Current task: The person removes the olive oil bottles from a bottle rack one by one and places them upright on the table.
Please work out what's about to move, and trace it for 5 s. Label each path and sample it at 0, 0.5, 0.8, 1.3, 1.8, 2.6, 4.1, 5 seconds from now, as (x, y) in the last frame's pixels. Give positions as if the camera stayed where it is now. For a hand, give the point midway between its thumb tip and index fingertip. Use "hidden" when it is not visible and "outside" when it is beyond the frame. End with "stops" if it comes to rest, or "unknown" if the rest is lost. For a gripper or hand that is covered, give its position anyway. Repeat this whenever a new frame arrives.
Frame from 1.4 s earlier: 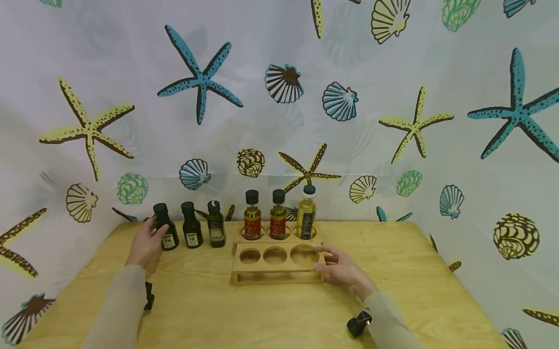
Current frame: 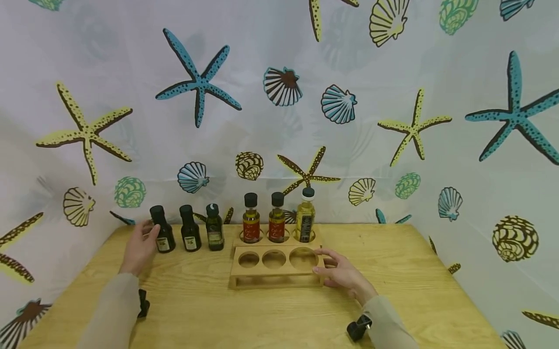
left hand: (153, 217) (153, 219) (165, 220) (194, 220) (210, 217) (232, 215) (241, 211) (239, 201)

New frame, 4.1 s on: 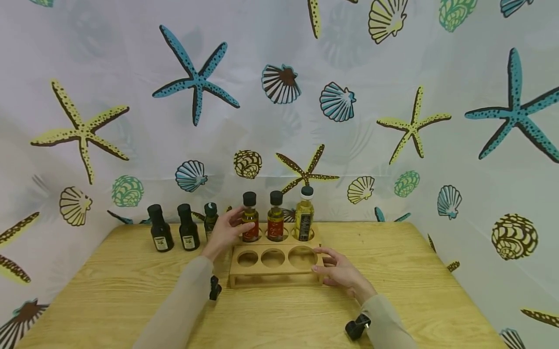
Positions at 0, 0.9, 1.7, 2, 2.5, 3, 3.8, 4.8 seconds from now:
olive oil bottle with red label: (250, 220) (246, 212) (245, 212) (243, 213) (236, 218) (231, 222) (217, 226) (208, 236)
left hand: (239, 210) (237, 200) (234, 198) (232, 199) (227, 202) (224, 206) (208, 210) (201, 219)

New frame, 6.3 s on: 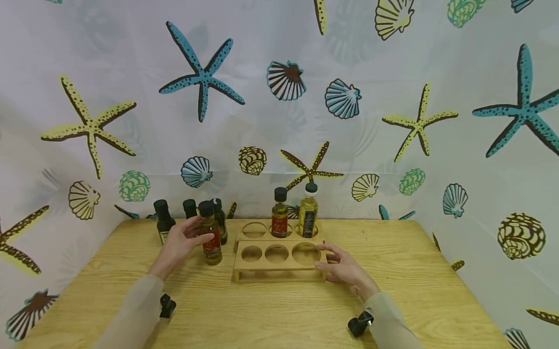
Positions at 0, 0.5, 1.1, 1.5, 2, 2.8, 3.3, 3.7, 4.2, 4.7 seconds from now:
left hand: (203, 218) (198, 212) (195, 212) (201, 215) (214, 218) (237, 220) (245, 213) (251, 209) (259, 206) (268, 204)

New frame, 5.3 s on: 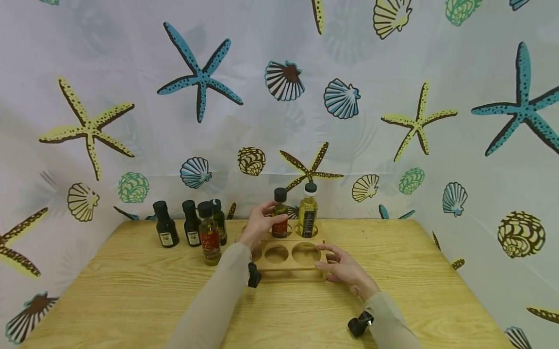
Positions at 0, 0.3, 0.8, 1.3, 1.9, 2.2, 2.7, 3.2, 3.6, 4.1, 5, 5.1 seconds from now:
olive oil bottle with red label: (279, 215) (280, 216) (278, 213) (273, 207) (262, 209) (256, 210) (245, 220) (243, 227) (239, 230) (229, 232) (203, 241) (199, 242)
left hand: (270, 204) (270, 204) (269, 203) (262, 194) (253, 192) (248, 193) (238, 202) (234, 207) (230, 209) (222, 214) (195, 222) (192, 223)

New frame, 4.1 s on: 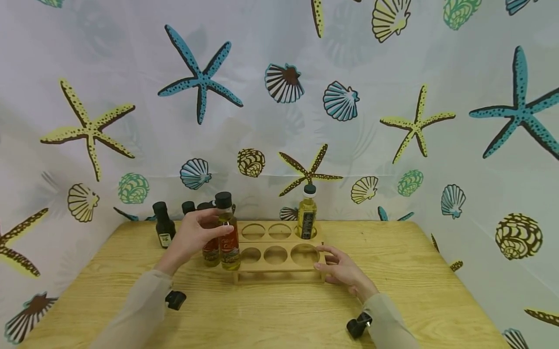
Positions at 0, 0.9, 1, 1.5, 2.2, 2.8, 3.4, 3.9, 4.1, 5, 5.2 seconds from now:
olive oil bottle with red label: (228, 233) (203, 242) (199, 243) (189, 245) (184, 239) stops
left hand: (222, 215) (195, 223) (192, 224) (182, 224) (178, 220) unknown

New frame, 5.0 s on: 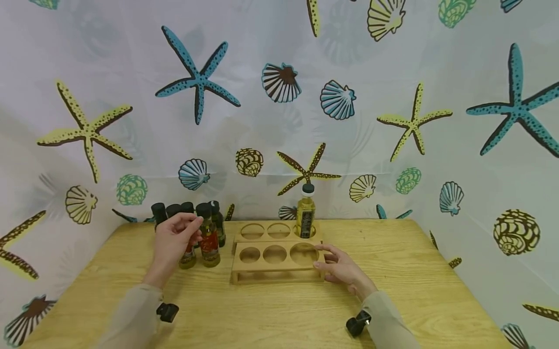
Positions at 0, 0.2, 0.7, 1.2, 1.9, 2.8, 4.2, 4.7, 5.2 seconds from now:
left hand: (196, 214) (202, 214) (221, 217) (235, 221) (250, 220) (265, 214) (284, 205) (288, 201) (290, 200)

